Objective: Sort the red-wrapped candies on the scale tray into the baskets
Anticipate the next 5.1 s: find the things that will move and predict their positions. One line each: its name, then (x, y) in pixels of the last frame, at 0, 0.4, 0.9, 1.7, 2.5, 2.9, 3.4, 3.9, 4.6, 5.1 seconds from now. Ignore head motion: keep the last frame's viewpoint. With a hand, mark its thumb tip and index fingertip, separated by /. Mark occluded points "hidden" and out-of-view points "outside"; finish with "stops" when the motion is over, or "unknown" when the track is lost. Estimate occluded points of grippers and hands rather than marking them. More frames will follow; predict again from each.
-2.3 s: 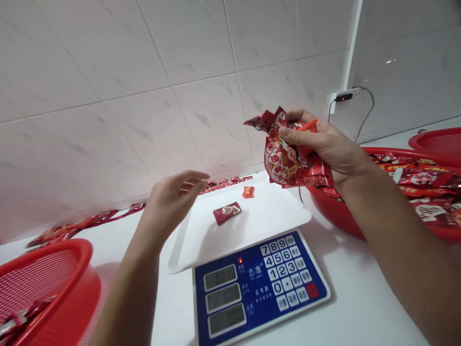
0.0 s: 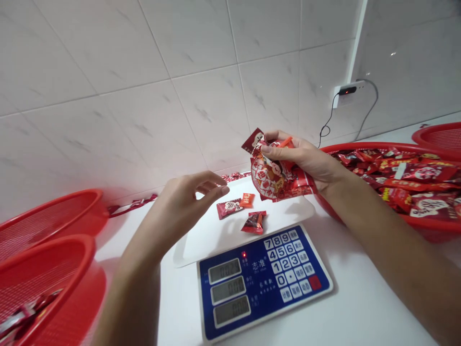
red and black square candy: (254, 222) (254, 222) (254, 222) (256, 221) (245, 213) stops
dark red candy with white label: (254, 142) (253, 143) (254, 142) (253, 144) (229, 181) (233, 192) (236, 199) stops
round red patterned candy packet: (268, 176) (268, 177) (268, 176) (266, 180) (266, 196) (268, 172) (261, 173) (252, 181) (231, 194) (220, 201)
flat red square candy packet: (298, 185) (297, 186) (298, 186) (300, 188) (299, 195) (296, 184) (291, 188) (282, 195) (286, 185) (290, 182)
small orange candy packet: (286, 143) (285, 145) (286, 143) (284, 146) (272, 165) (284, 150) (283, 150) (272, 158) (285, 153) (289, 145)
left hand: (231, 186)/(228, 190) (233, 190)/(231, 192) (242, 204)/(248, 207) (257, 217)/(259, 224) (226, 181)/(224, 186) (232, 188)/(229, 194) (245, 180)/(240, 177) (265, 190)/(257, 188) unknown
right hand: (259, 147)/(262, 139) (257, 150)/(260, 141) (258, 149)/(261, 140) (257, 156)/(259, 143) (252, 177)/(250, 167) (261, 153)/(264, 146) (257, 150)/(261, 142) (248, 161)/(253, 153) (260, 153)/(271, 145) (266, 144)/(273, 137)

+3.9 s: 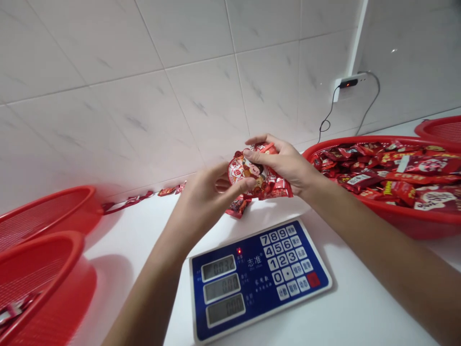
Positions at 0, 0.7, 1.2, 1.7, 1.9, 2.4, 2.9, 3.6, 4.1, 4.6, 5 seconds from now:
round red patterned candy packet: (246, 173) (224, 188) (214, 196) (210, 202) stops
red candy with white stripe label: hidden (275, 163) (278, 158) (278, 159) (277, 159) (275, 161) (261, 172) (223, 204) stops
flat red square candy packet: (279, 188) (283, 178) (287, 175) (288, 176) (287, 176) (285, 178) (273, 190) (279, 177) (271, 193) (268, 191) (236, 174)
red and black square candy: hidden (263, 172) (267, 166) (267, 168) (266, 168) (263, 172) (251, 174) (265, 171) (256, 180) (254, 187) (224, 180)
small orange candy packet: (267, 149) (282, 144) (286, 135) (286, 135) (286, 136) (282, 139) (269, 151) (285, 139) (285, 147) (285, 154) (307, 138)
right hand: (242, 151)/(248, 144) (256, 144)/(267, 136) (262, 134)/(269, 127) (261, 135)/(267, 128) (260, 135)/(266, 129) (257, 140)/(264, 131) (247, 147)/(255, 140) (259, 134)/(267, 130) (254, 136)/(263, 140) (263, 139)/(271, 142) (281, 125)/(290, 129)

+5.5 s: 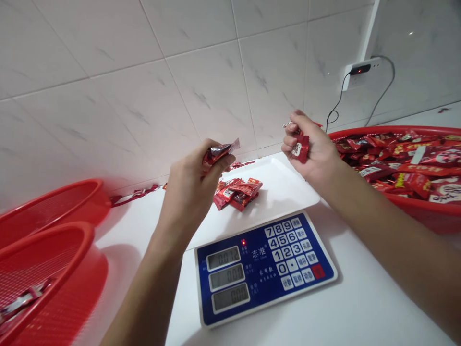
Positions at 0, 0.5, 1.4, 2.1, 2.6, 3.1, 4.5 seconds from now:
flat red square candy packet: (246, 187) (246, 187) (241, 151) (262, 156) (238, 158) (258, 189) (258, 189)
red and black square candy: (220, 153) (226, 152) (260, 121) (245, 125) (252, 135) (257, 135) (243, 132)
small orange candy packet: (317, 125) (279, 130) (296, 117) (285, 123) (281, 131) (284, 130) (282, 128)
red candy with white stripe label: hidden (284, 163) (295, 156) (298, 167) (289, 168) stops
left hand: (230, 159)/(228, 162) (238, 159)/(232, 170) (230, 148)/(238, 150) (245, 148)/(257, 146) (223, 152)/(227, 152) (225, 173)/(227, 171) (239, 165)/(239, 144)
right hand: (288, 110)/(297, 118) (247, 129)/(253, 131) (259, 107)/(266, 121) (242, 112)/(263, 148) (250, 127)/(256, 139) (256, 127)/(261, 138) (246, 122)/(252, 135)

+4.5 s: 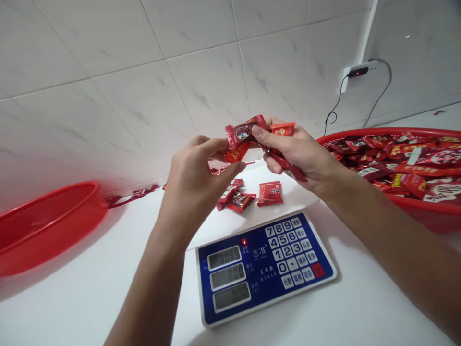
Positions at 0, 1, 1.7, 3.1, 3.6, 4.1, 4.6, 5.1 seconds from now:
flat red square candy packet: (270, 193) (266, 188) (252, 176) hidden hidden hidden hidden hidden
red and black square candy: (245, 133) (355, 113) (288, 144) hidden hidden (247, 201) stops
small orange candy packet: (282, 129) (389, 98) (317, 124) hidden hidden (264, 152) (262, 156) (270, 141)
dark red candy with checkered ends: hidden hidden (293, 119) hidden hidden hidden (232, 151) (224, 153)
red candy with white stripe label: (290, 167) hidden hidden hidden hidden (279, 183) (290, 194) (289, 181)
left hand: (240, 165)/(241, 145) (284, 194)/(263, 180) (248, 183)/(253, 171) unknown
right hand: (248, 123)/(253, 136) (358, 117)/(369, 117) (287, 141)/(293, 142) unknown

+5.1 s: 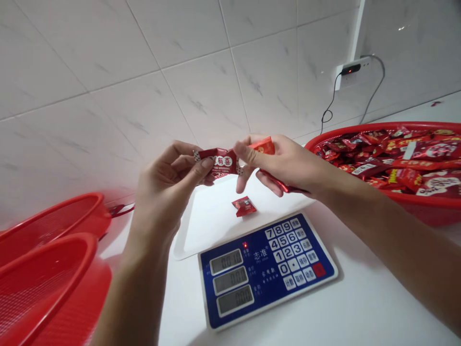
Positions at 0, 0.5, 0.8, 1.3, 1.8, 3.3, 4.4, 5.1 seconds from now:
small orange candy packet: (262, 147) (262, 160) (265, 152) (259, 171) (235, 173) (212, 202) stops
dark red candy with checkered ends: (218, 161) (235, 185) (234, 193) (231, 191) stops
red candy with white stripe label: (282, 185) (282, 187) (285, 180) (279, 185) (275, 189) (236, 182) stops
left hand: (221, 164)/(208, 164) (219, 184)/(221, 197) (228, 194)/(234, 194) (240, 182)/(240, 174) (235, 173)/(242, 177) (233, 184)/(235, 182) (211, 167)/(207, 167) (210, 164)/(212, 163)
right hand: (226, 160)/(235, 168) (245, 180)/(246, 177) (240, 161)/(253, 169) (235, 148)/(258, 181) (226, 163)/(246, 186) (238, 176)/(234, 179) (339, 170)/(325, 162) (360, 153)/(346, 146)

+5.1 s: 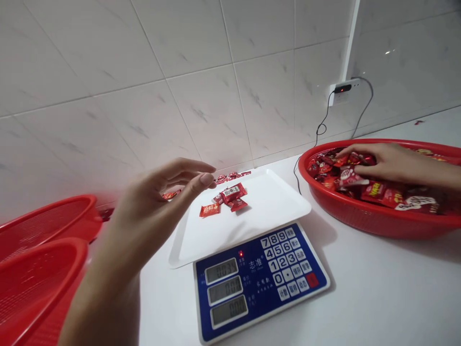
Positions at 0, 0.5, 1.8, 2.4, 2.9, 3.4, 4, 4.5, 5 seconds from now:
long dark red candy bar: hidden hidden (264, 205) (258, 198) (249, 201) stops
small bright red candy: hidden hidden (225, 182) (247, 195) (210, 173) (207, 187) (194, 192) (173, 183) (192, 187)
red candy with gold lettering: hidden hidden (241, 156) (240, 151) (246, 141) (236, 167) (263, 211) stops
red and white pyramid candy packet: (352, 178) (354, 165) (265, 148) (270, 137) (283, 124) (262, 158) (257, 163) (262, 156) (244, 182)
bunch of red and orange candies: hidden hidden (279, 142) (287, 133) (290, 149) (274, 150) (270, 156) (275, 146) (256, 162)
left hand: (213, 175)/(213, 174) (232, 187)/(229, 190) (232, 180)/(233, 178) (251, 191)/(253, 193) (213, 173)/(216, 170) (236, 178)/(228, 179) (219, 190)/(212, 190) (213, 171)/(208, 172) (229, 180)/(222, 180)
right hand: (351, 167)/(338, 159) (363, 158)/(345, 149) (257, 148)/(258, 130) (258, 139)/(257, 122) (269, 131)/(266, 115) (250, 158)/(242, 141) (251, 164)/(250, 146) (255, 155)/(252, 136) (250, 172)/(241, 150)

